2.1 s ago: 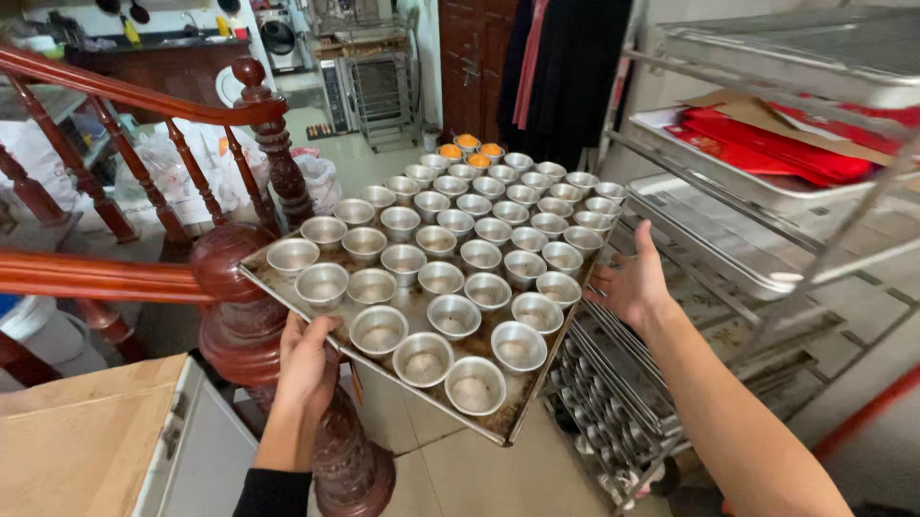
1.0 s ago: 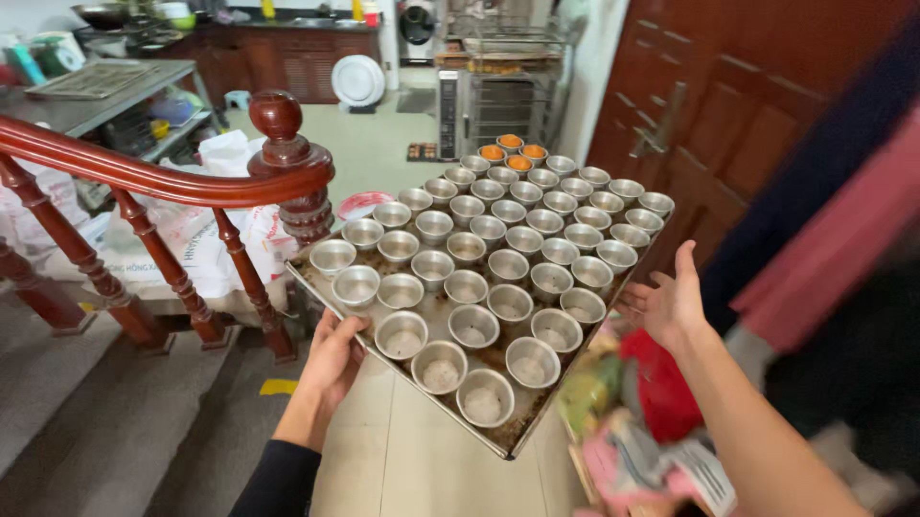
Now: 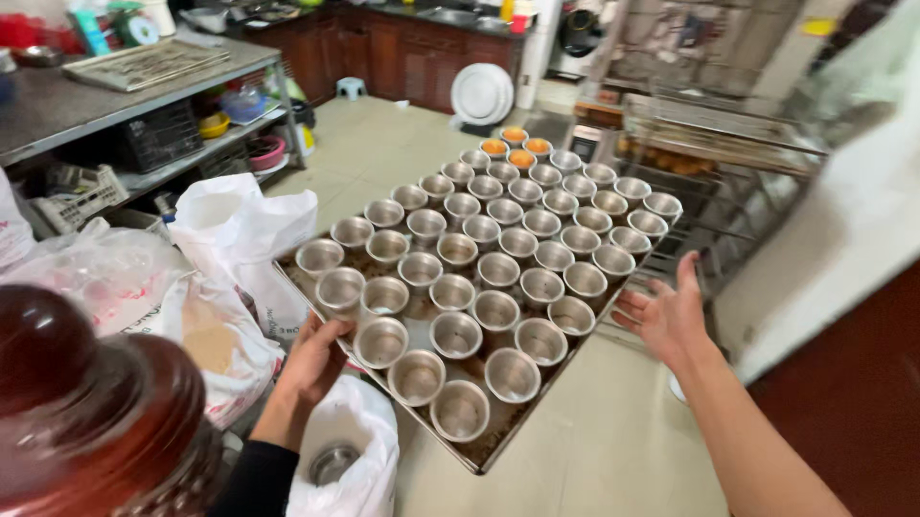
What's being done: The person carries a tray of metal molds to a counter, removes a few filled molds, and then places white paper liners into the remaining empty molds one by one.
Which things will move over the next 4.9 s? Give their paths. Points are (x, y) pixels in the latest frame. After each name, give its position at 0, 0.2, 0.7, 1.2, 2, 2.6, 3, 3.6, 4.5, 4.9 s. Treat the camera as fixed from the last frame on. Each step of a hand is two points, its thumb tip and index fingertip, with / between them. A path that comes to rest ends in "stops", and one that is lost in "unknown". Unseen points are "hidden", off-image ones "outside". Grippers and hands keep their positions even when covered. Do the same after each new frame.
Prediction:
metal baking tray of molds: (479, 284) (394, 213) (316, 123) (305, 58) (207, 19) (138, 19) (135, 37) (132, 16) (138, 3) (138, 3)
small round metal mold: (522, 161) (439, 119) (347, 63) (289, 28) (193, 3) (147, 12) (156, 29) (156, 24) (165, 32) outside
small round metal mold: (538, 148) (457, 110) (363, 59) (292, 29) (196, 7) (158, 17) (168, 31) stops
small round metal mold: (513, 138) (433, 99) (343, 53) (273, 26) (180, 4) (144, 14) (155, 28) stops
small round metal mold: (493, 149) (415, 110) (327, 61) (265, 34) (175, 9) (135, 18) (146, 34) stops
small golden cake: (522, 158) (439, 116) (346, 61) (288, 26) (192, 3) (147, 12) (156, 28) (155, 23) (164, 30) outside
small golden cake: (538, 145) (456, 107) (362, 57) (291, 27) (196, 6) (157, 16) (167, 30) stops
small golden cake: (513, 135) (433, 97) (342, 51) (272, 24) (180, 3) (143, 14) (155, 28) stops
small golden cake: (493, 146) (414, 108) (327, 58) (264, 32) (174, 8) (134, 18) (146, 33) stops
left hand: (348, 323)/(348, 301) (280, 267)/(280, 247) (229, 184)/(225, 173) (240, 120)/(226, 115) (166, 59)/(152, 55) (94, 57)/(85, 58) (90, 97)/(93, 97) (70, 57)/(60, 58) (175, 39)/(156, 33) outside
right hand: (696, 253)/(650, 280) (580, 181)/(559, 218) (457, 92)/(450, 137) (386, 39)/(381, 82) (265, 16)/(269, 51) (208, 27)/(214, 56) (202, 43)/(210, 64) (199, 18)/(200, 28) (211, 26)/(209, 32) (185, 4)/(179, 11)

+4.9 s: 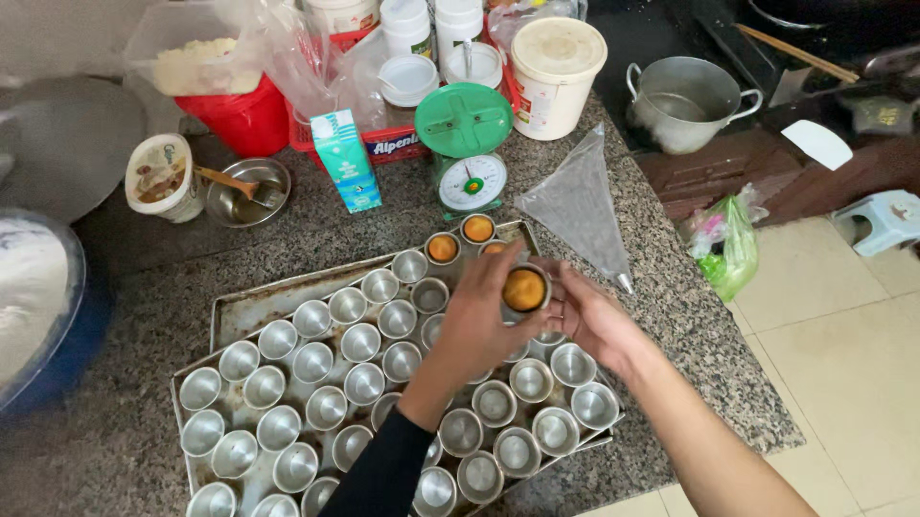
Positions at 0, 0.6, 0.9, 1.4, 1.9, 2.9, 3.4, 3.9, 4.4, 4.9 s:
small round metal mold: (525, 290) (644, 382) (634, 387) (586, 338) (534, 301) (466, 307) (458, 272) stops
small round metal mold: (494, 251) (494, 251) (494, 251) (494, 251) (494, 251) (494, 251) (484, 255) (504, 242) (413, 324) (48, 473)
small golden cake: (523, 290) (642, 384) (632, 388) (583, 341) (519, 300) (442, 316) (434, 304) (424, 290) (249, 415) outside
small golden cake: (494, 250) (494, 250) (494, 250) (494, 250) (494, 250) (494, 250) (484, 256) (504, 242) (395, 318) outside
left hand: (540, 313)/(513, 238) (634, 425)/(659, 354) (622, 432)/(641, 360) (583, 376)/(575, 313) (516, 294)/(523, 269) (482, 325)/(467, 288) (475, 295)/(449, 254) (453, 281)/(428, 244) (398, 323)/(397, 301) outside/(5, 494)
right hand: (566, 268)/(536, 266) (703, 352)/(654, 327) (698, 357)/(648, 335) (647, 306)/(594, 302) (544, 278)/(546, 273) (486, 301)/(481, 294) (484, 282)/(495, 232) (498, 268)/(514, 206) (414, 349)/(411, 299) (91, 489)/(70, 430)

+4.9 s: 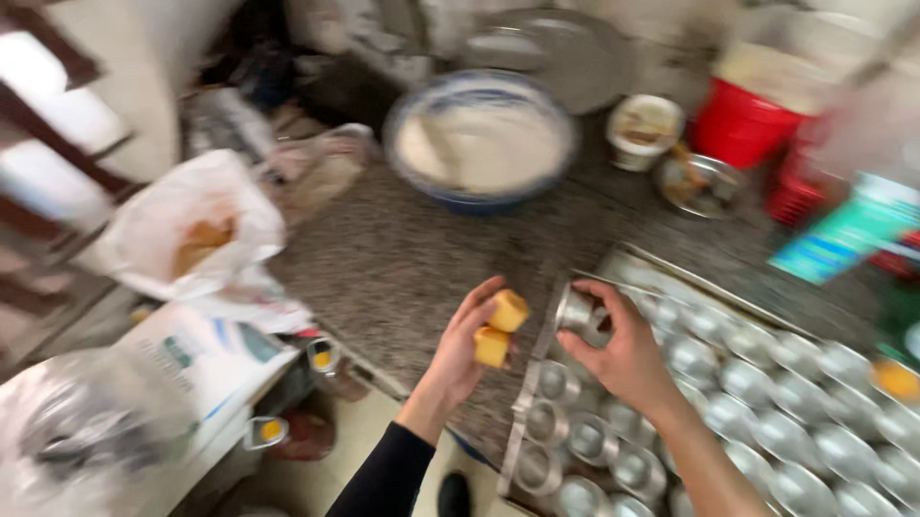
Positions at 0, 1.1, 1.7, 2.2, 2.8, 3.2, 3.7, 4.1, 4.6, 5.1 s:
small round metal mold: (579, 310) (687, 336) outside outside stops
small golden cake: outside outside outside outside outside outside outside outside outside (866, 393)
left hand: (488, 304)/(500, 285) (625, 282)/(639, 275) outside outside outside outside outside outside outside (871, 357)/(888, 369)
right hand: (562, 336)/(579, 289) (672, 344)/(697, 339) outside outside outside outside outside outside outside outside

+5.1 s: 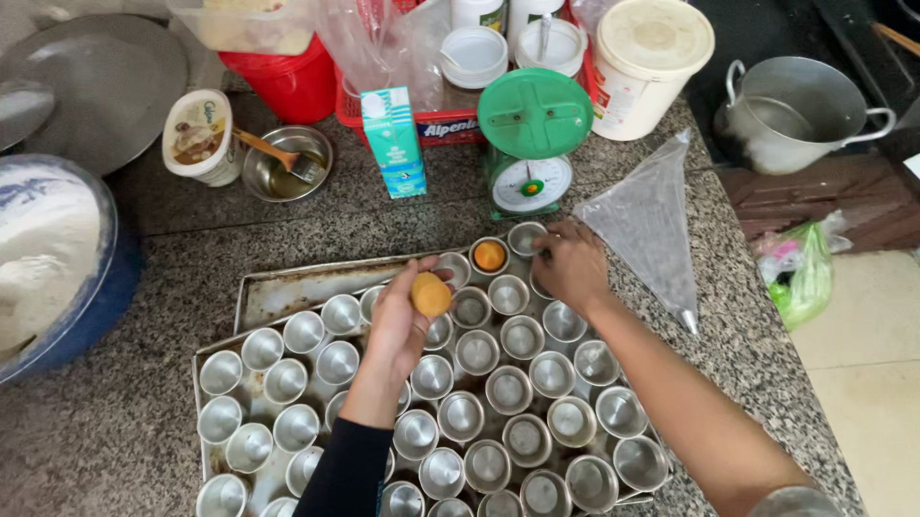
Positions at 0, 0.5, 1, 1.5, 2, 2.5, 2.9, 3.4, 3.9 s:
small round metal mold: (489, 256) (484, 249) (512, 248) (334, 316) outside outside (38, 474) (263, 387) (490, 248)
small golden cake: (430, 294) (392, 314) (346, 337) (288, 367) outside outside hidden hidden hidden
small golden cake: (489, 256) (499, 252) (511, 248) (316, 321) outside outside hidden hidden hidden
left hand: (412, 265)/(436, 260) (498, 262)/(476, 244) (530, 267)/(505, 220) (324, 350)/(293, 312) outside outside outside (217, 485)/(171, 404) (500, 272)/(483, 228)
right hand: (540, 260)/(537, 245) (569, 257)/(570, 242) (564, 255)/(555, 237) (338, 310)/(328, 290) outside outside (3, 479)/outside (299, 375)/(283, 390) (619, 299)/(598, 296)

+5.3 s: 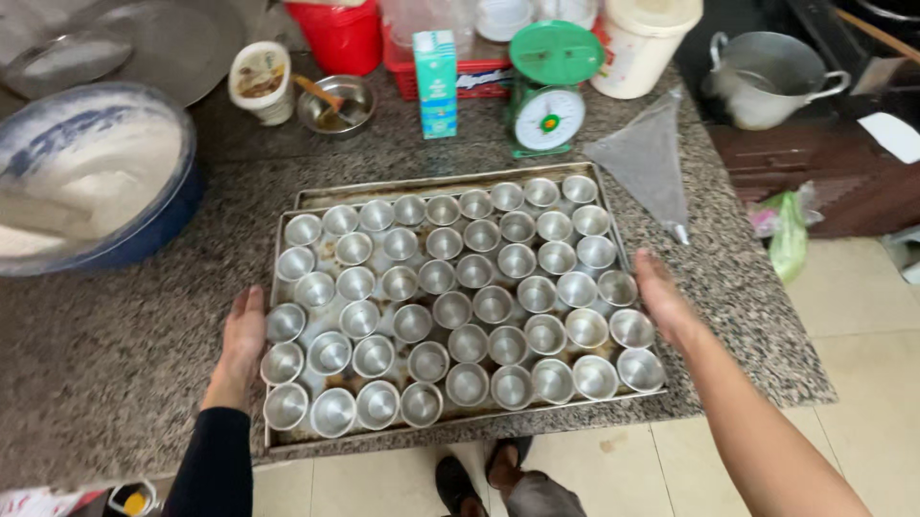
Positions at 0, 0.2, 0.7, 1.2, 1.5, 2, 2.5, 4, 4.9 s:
small round metal mold: (553, 225) (553, 225) (553, 225) (553, 225) (553, 225) (572, 220) (574, 217) (568, 226) (568, 226)
left hand: (254, 290)/(253, 289) (282, 287)/(250, 288) (542, 196)/(533, 174) (571, 197)/(561, 156) (577, 194)/(568, 157) (586, 206)/(581, 184) (592, 220)/(586, 204) (614, 287)/(610, 263) (543, 290)/(535, 266)
right hand: (642, 247)/(639, 249) (649, 241)/(645, 246) (629, 195)/(627, 192) (603, 187)/(608, 184) (606, 176)/(618, 181) (611, 216)/(618, 216) (622, 239)/(626, 241) (657, 318)/(662, 318) (669, 321)/(680, 320)

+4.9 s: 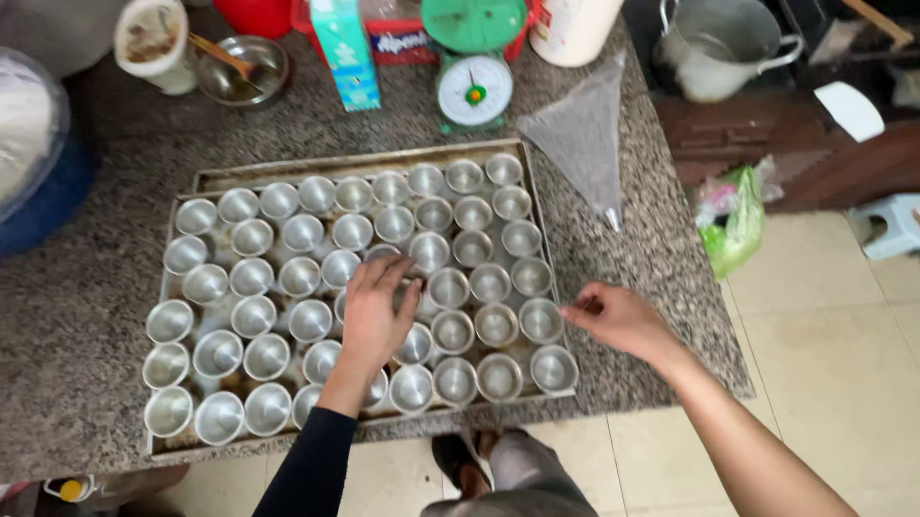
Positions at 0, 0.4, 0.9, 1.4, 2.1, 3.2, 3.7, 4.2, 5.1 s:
left hand: (420, 286)/(413, 259) (459, 189)/(446, 155) (490, 186)/(477, 144) (443, 183)/(434, 138) (405, 194)/(400, 150) (342, 200)/(337, 151) (309, 211)/(303, 162) (260, 217)/(255, 162) (219, 219)/(206, 166)
right hand: (563, 313)/(578, 311) (518, 195)/(526, 192) (522, 175)/(528, 178) (479, 162)/(487, 161) (441, 172)/(448, 170) (387, 180)/(392, 173) (351, 183)/(358, 178) (329, 186)/(335, 182) (294, 192)/(303, 188)

